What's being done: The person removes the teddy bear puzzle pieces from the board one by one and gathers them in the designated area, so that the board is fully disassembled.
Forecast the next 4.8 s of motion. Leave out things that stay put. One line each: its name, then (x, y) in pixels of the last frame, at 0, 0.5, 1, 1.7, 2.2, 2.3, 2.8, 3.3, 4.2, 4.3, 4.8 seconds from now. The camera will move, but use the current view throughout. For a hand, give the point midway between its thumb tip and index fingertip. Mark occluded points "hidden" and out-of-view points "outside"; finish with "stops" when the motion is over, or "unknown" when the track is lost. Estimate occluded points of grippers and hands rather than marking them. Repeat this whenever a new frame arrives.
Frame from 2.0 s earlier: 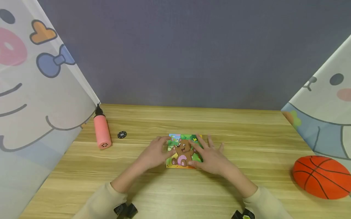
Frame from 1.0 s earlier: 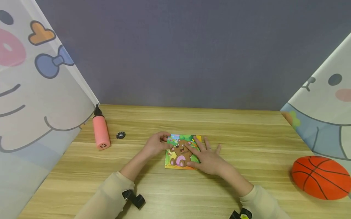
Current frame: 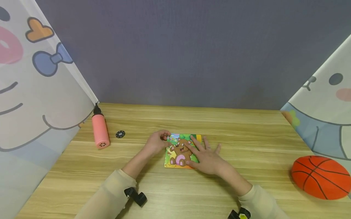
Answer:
puzzle corner piece with blue sky and greenery: (173, 139) (173, 139) (173, 139) (170, 139) (166, 140) (165, 140) (155, 140) (145, 141) (136, 141) (135, 141) (132, 142)
left hand: (170, 143) (170, 141) (169, 138) (165, 137) (162, 138) (160, 138) (149, 137) (139, 138) (129, 138) (129, 138) (125, 139)

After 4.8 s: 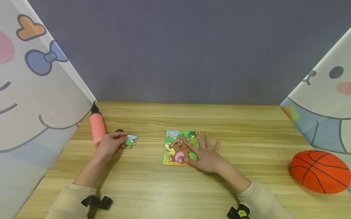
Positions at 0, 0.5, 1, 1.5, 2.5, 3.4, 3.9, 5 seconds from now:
left hand: (124, 137) (122, 138) (123, 139) (134, 137) (164, 142) (176, 139) stops

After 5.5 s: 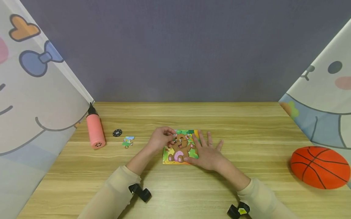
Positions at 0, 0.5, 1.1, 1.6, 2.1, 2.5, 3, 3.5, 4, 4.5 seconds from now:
puzzle edge piece with bear's forehead: (182, 135) (179, 134) (174, 135) (166, 136) (159, 137) (153, 139) (148, 139) (144, 140) stops
left hand: (175, 138) (173, 137) (167, 137) (158, 138) (150, 139) (144, 140) (138, 140) (134, 140) (133, 140) (135, 136)

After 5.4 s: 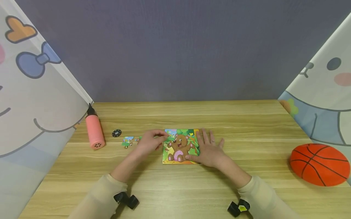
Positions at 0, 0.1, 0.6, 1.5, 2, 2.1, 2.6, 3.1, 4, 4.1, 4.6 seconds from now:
green and orange puzzle corner piece with yellow butterfly: (193, 134) (193, 134) (193, 134) (193, 135) (193, 136) (193, 136) (193, 135) (191, 135) (183, 129) (180, 129) (168, 131)
left hand: (167, 139) (169, 139) (181, 140) (188, 137) (188, 137) (188, 137) (188, 136) (189, 135) (177, 130) (175, 130) (162, 132)

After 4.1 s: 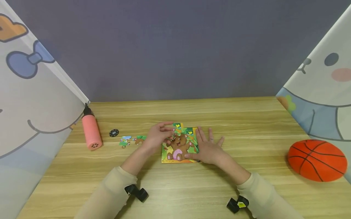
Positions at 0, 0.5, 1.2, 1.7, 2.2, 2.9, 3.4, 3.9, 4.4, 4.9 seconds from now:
green and orange puzzle corner piece with yellow butterfly: (178, 128) (166, 130) (158, 136) (156, 138) (156, 139) hidden hidden hidden hidden hidden
left hand: (173, 129) (160, 131) (151, 138) (150, 140) (151, 138) (165, 144) (167, 145) (167, 147) (168, 144) (167, 142)

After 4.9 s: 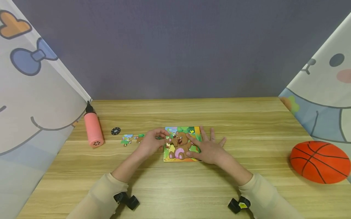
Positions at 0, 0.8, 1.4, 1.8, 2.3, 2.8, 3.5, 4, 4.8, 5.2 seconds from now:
puzzle edge piece with bear's arm and cheek: (172, 142) (164, 141) (155, 143) (149, 144) (141, 146) (132, 149) (125, 152) stops
left hand: (168, 142) (160, 139) (148, 141) (142, 142) (135, 144) (125, 147) (118, 149) (117, 150) (117, 147) (127, 146)

